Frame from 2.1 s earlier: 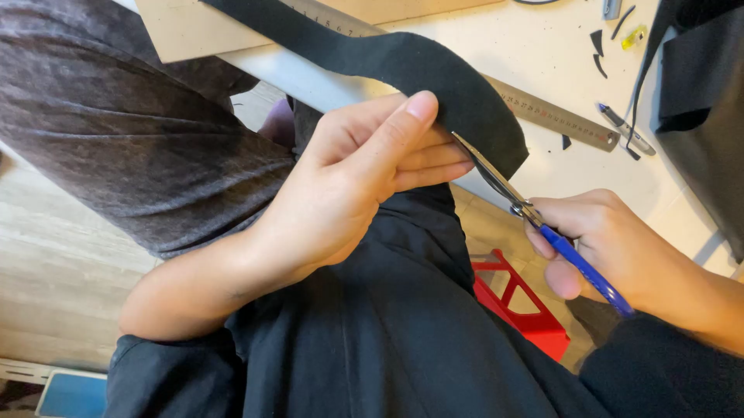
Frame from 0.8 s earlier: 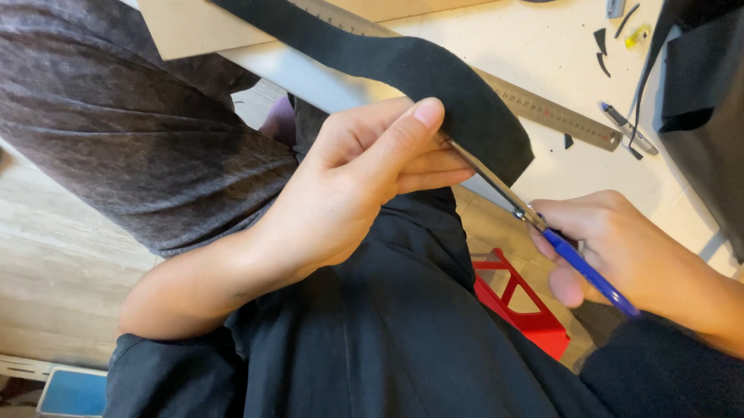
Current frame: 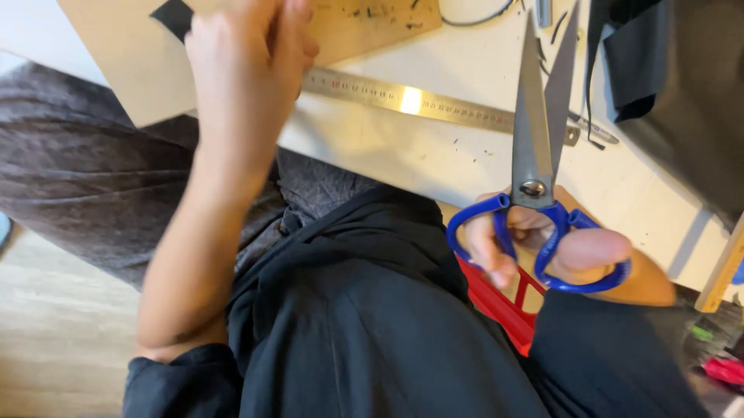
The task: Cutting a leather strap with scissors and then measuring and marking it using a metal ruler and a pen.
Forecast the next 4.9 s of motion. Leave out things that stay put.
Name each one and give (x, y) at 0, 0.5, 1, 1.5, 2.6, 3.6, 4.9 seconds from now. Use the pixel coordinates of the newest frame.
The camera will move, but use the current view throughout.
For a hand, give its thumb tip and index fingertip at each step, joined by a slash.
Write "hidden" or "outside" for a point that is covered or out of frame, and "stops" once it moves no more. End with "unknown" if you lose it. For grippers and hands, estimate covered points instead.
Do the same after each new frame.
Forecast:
black leather strap: (174, 17) (276, 98) stops
blue-handled scissors: (534, 195) (471, 125) (470, 154) (462, 143) (474, 234) (465, 236) (499, 198)
left hand: outside/(299, 29) (370, 176)/(388, 193) (369, 161)/(383, 193) (336, 147)/(365, 173) (415, 251)/(402, 237) (431, 225)/(437, 221) (353, 244)/(374, 224)
right hand: (630, 242)/(491, 273) (454, 244)/(390, 186) (656, 19)/(582, 89) (662, 61)/(577, 29) outside (669, 201)/(654, 240) (720, 111)/(702, 156)

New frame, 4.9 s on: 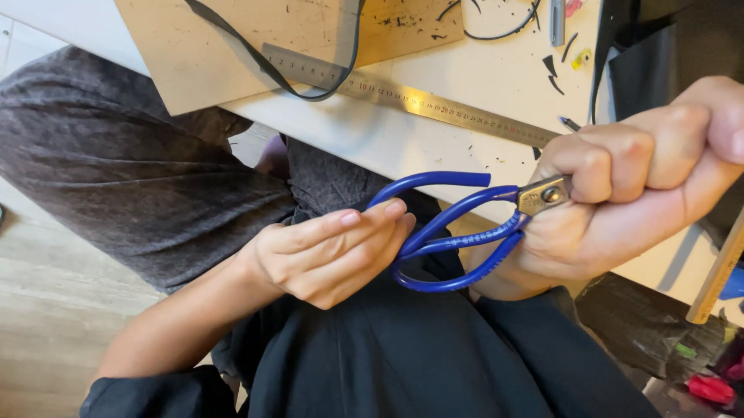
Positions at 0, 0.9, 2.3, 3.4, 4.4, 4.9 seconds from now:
black leather strap: (316, 98) (316, 98) (316, 98) (316, 98) outside outside
blue-handled scissors: (537, 196) (529, 259) (500, 227) (582, 105) (628, 40) (628, 40)
left hand: (393, 234)/(412, 217) (422, 246)/(435, 232) (429, 227)/(444, 235) (385, 103)/(357, 51) outside outside
right hand: (740, 127)/(725, 165) (733, 389)/(706, 307) (724, 238)/(668, 260) (567, 107)/(598, 84) outside outside

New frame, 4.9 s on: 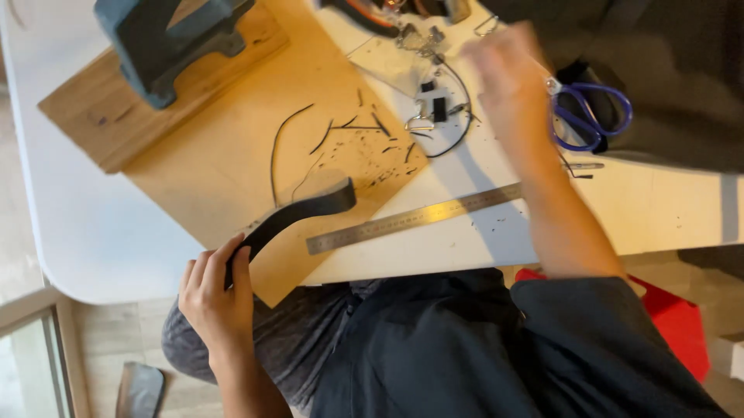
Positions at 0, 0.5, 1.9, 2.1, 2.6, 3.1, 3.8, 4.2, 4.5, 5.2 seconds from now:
black leather strap: (281, 217) (296, 190) (297, 221) (298, 220) (298, 221) (286, 224) (293, 223) (299, 214) (294, 208) (297, 207)
left hand: (238, 245)/(240, 238) (247, 225)/(236, 216) (199, 255)/(168, 247) (208, 257)/(176, 251) (199, 258)/(184, 249) (195, 258)/(183, 251) (190, 255)/(172, 246) (186, 240)/(179, 227) (156, 236)/(172, 252) (209, 240)/(171, 229)
right hand: (488, 65)/(465, 51) outside (423, 193)/(442, 169) (454, 226)/(455, 196) (457, 224)/(458, 203) (312, 269)/(291, 219) (394, 205)/(400, 188) (421, 195)/(424, 187) (420, 161)/(410, 170) (440, 224)/(440, 216)

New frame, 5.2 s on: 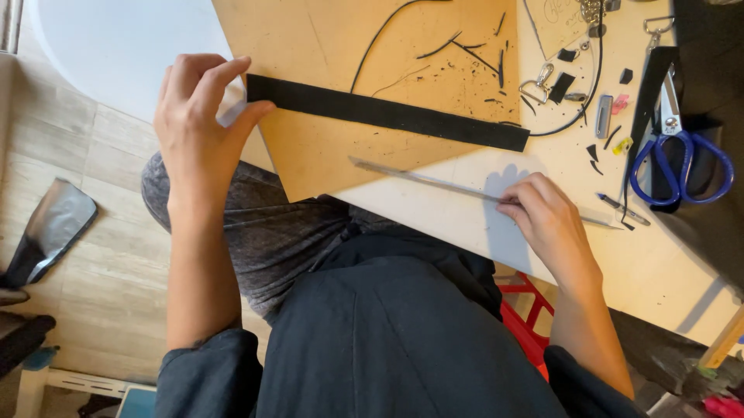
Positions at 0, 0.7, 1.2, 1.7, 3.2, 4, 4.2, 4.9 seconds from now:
black leather strap: (387, 114) (389, 113) (374, 86) (565, 40) (314, 145) (313, 146) (319, 148) (328, 147)
metal ruler: (484, 195) (573, 126) (387, 63) (718, 107) (426, 124) (429, 134) (433, 131) (455, 124)
left hand: (271, 98)/(243, 62) (262, 96)/(242, 65) (305, 94)/(269, 100) (460, 169)/(466, 143) (300, 201)/(291, 147) (175, 134)/(165, 142) (176, 146)/(167, 153) (410, 180)/(416, 184)
right hand: (500, 206)/(506, 198) (533, 184)/(584, 149) (364, 126)/(369, 56) outside (429, 162)/(457, 126) (438, 167)/(457, 150) (457, 167)/(467, 159) (466, 172)/(479, 157)

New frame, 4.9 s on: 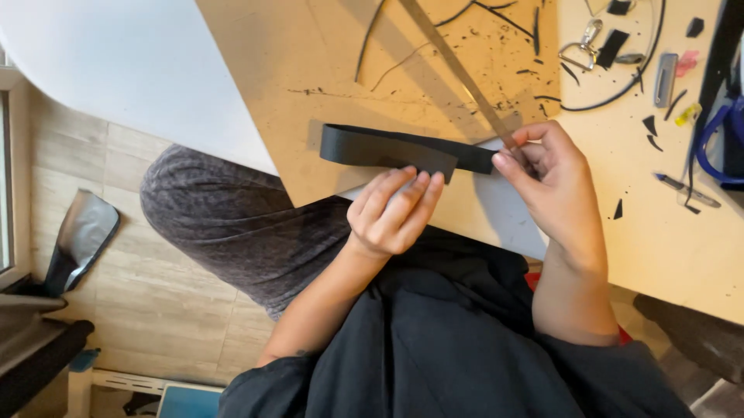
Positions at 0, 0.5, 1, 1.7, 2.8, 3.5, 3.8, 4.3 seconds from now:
black leather strap: (337, 142) (326, 145) (324, 145) (324, 143) (325, 142) (411, 131) (391, 133) (390, 122)
metal ruler: (482, 104) (486, 117) (483, 117) (482, 115) (478, 115) (562, 121) (541, 142) (411, 149)
left hand: (434, 176)/(441, 180) (448, 159)/(447, 164) (452, 157)/(451, 157) (448, 163)/(440, 171) (443, 158)/(442, 157) (257, 116)/(246, 98) (244, 117)/(231, 101) (228, 125)/(208, 101)
right hand: (498, 160)/(513, 141) (495, 151)/(510, 137) (498, 152)/(512, 139) (496, 152)/(511, 139) (496, 152)/(509, 141) (572, 163)/(598, 153) (537, 185)/(576, 156) (429, 159)/(449, 136)

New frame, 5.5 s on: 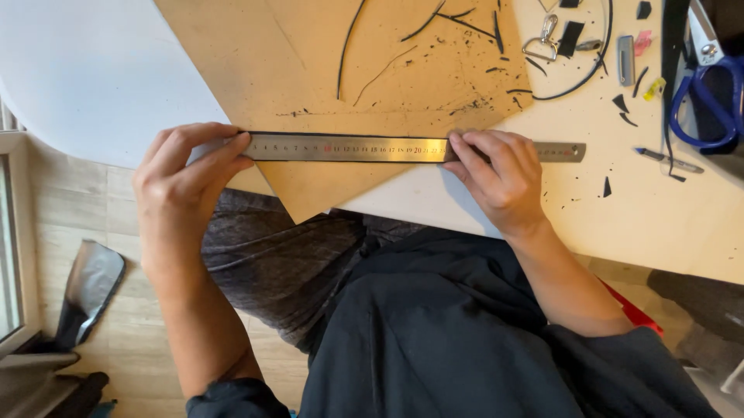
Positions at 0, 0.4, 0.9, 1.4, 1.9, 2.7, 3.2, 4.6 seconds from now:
black leather strap: (378, 136) (378, 136) (378, 136) (378, 136) (378, 136) (358, 136) (360, 142) (515, 172)
metal ruler: (409, 150) (424, 150) (451, 151) (426, 149) (410, 147) (393, 146) (402, 156) (575, 214)
clear pen with blue tip: (670, 160) (670, 160) (670, 160) (668, 159) (482, 157) (478, 135) (472, 139) (611, 208)
tan cutting board sheet: (355, 64) (355, 64) (355, 64) (355, 64) (355, 64) (355, 64) (355, 64) (287, 92)
left hand: (247, 147)/(244, 134) (247, 156)/(250, 147) (268, 155)/(267, 162) (262, 149)/(262, 152) (248, 157)/(241, 142) (239, 167)/(234, 144) (235, 169)/(233, 165) (160, 147)/(181, 187)
right hand: (443, 158)/(454, 135) (449, 163)/(460, 131) (469, 160)/(490, 136) (660, 166)/(669, 154) (462, 172)/(478, 130) (440, 150)/(440, 122) (443, 156)/(451, 136) (587, 245)/(581, 200)

